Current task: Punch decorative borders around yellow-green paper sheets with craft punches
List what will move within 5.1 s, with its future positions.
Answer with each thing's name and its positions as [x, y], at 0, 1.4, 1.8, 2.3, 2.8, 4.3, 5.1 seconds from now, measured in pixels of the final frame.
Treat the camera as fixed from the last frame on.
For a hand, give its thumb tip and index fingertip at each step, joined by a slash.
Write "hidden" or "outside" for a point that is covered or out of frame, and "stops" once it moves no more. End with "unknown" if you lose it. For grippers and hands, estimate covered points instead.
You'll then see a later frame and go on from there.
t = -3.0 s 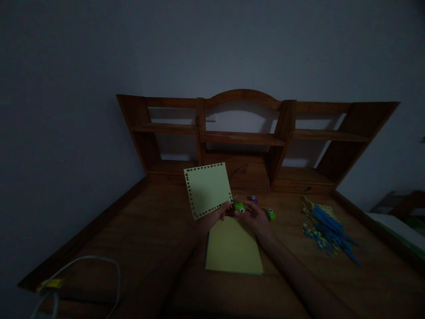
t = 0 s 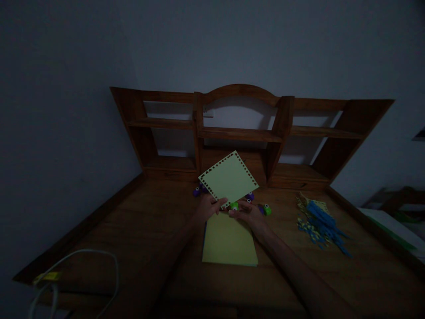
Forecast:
yellow-green paper sheet with punched border: [229, 180] [233, 186] [233, 188] [231, 188] [227, 183] [222, 180] [206, 173]
left hand: [227, 200]/[221, 210] [229, 205]/[227, 208] [230, 208]/[227, 205] [230, 206]/[227, 203] [227, 202]/[224, 204] [224, 197]/[222, 202] [214, 189]/[212, 196]
right hand: [231, 213]/[231, 207] [233, 209]/[233, 211] [234, 210]/[233, 210] [233, 209]/[234, 212] [233, 209]/[233, 211] [244, 197]/[239, 202] unknown

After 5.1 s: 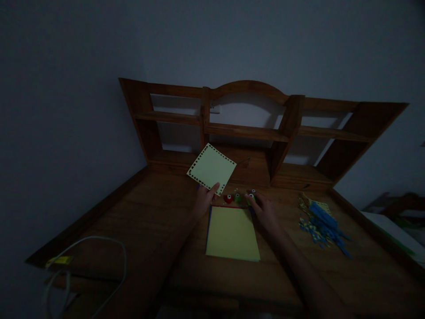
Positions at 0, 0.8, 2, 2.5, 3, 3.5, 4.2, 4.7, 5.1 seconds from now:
yellow-green paper sheet with punched border: [211, 169] [190, 165] [199, 168] [213, 175] [216, 177] [221, 180] [225, 180] [228, 181] [229, 183]
red craft punch: [209, 195] [209, 195] [229, 184] [250, 195] [248, 198] [247, 198] [246, 198] [244, 201] [243, 201]
left hand: [219, 185]/[217, 193] [202, 176]/[203, 189] [210, 178]/[213, 187] [227, 190]/[226, 203] [222, 185]/[229, 204] [231, 195]/[229, 210] [234, 198]/[227, 210] [234, 201]/[227, 210] [235, 204]/[227, 211]

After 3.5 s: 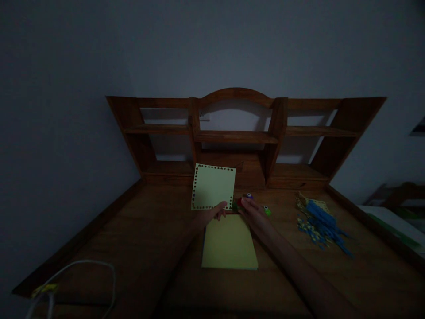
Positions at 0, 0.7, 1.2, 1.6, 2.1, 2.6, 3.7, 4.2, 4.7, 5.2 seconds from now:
yellow-green paper sheet with punched border: [214, 187] [218, 186] [220, 188] [222, 190] [223, 191] [223, 191] [224, 195] [228, 199] [231, 197] [229, 193]
left hand: [224, 202]/[224, 217] [227, 204]/[221, 218] [228, 208]/[221, 218] [228, 211]/[222, 219] [230, 211]/[223, 217] [229, 212]/[222, 220] [228, 231]/[222, 236] unknown

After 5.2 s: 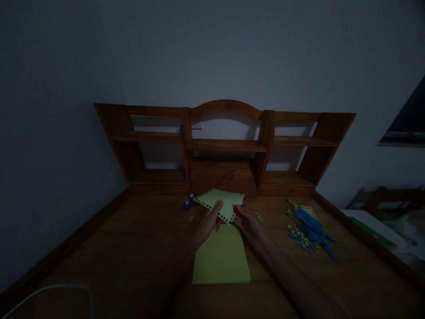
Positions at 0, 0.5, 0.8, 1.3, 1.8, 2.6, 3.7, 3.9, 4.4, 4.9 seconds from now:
left hand: [223, 204]/[223, 219] [226, 211]/[226, 215] [225, 211]/[225, 215] [225, 211]/[225, 216] [225, 211]/[225, 216] [224, 210]/[225, 213] [224, 210]/[224, 215] [223, 211]/[223, 214] [224, 212]/[225, 218] [226, 214]/[227, 225]

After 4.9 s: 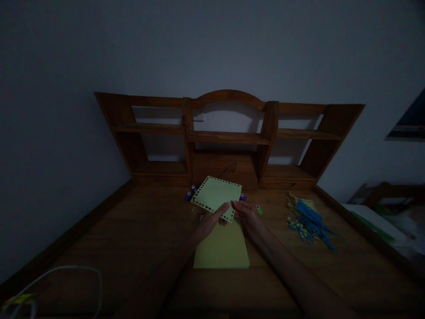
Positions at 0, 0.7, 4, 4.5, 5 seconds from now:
yellow-green paper sheet with punched border: [217, 197] [212, 190] hidden hidden [209, 186]
red craft punch: [234, 206] [233, 204] [246, 207] [242, 205] [233, 208]
left hand: [227, 205]/[228, 215] [220, 198]/[225, 207] unknown
right hand: [236, 203]/[232, 204] [235, 202]/[231, 202] [244, 200]/[239, 203] [241, 198]/[236, 205] [235, 203]/[232, 204]

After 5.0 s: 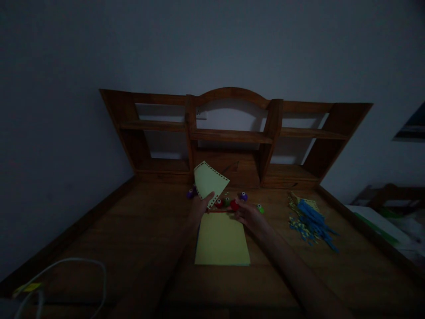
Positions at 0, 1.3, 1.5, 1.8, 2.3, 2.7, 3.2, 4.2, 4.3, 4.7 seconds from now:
yellow-green paper sheet with punched border: [211, 183] [224, 183] [224, 184] [225, 184] [225, 185] [225, 185] [225, 185] [221, 183] stops
left hand: [216, 193]/[212, 191] [225, 199]/[224, 196] [225, 199]/[224, 196] [225, 200]/[225, 197] [226, 201]/[225, 194] [225, 201]/[225, 196] [226, 201]/[225, 198] [223, 198]/[223, 197] [222, 197]/[221, 195] [222, 197]/[221, 193]
right hand: [237, 201]/[233, 202] [232, 205]/[231, 204] [232, 205]/[230, 203] [232, 205]/[230, 204] [232, 205]/[230, 206] [232, 205]/[232, 208] [232, 205]/[232, 208] [230, 210]/[229, 207] [228, 212]/[227, 208] [228, 214]/[226, 210]

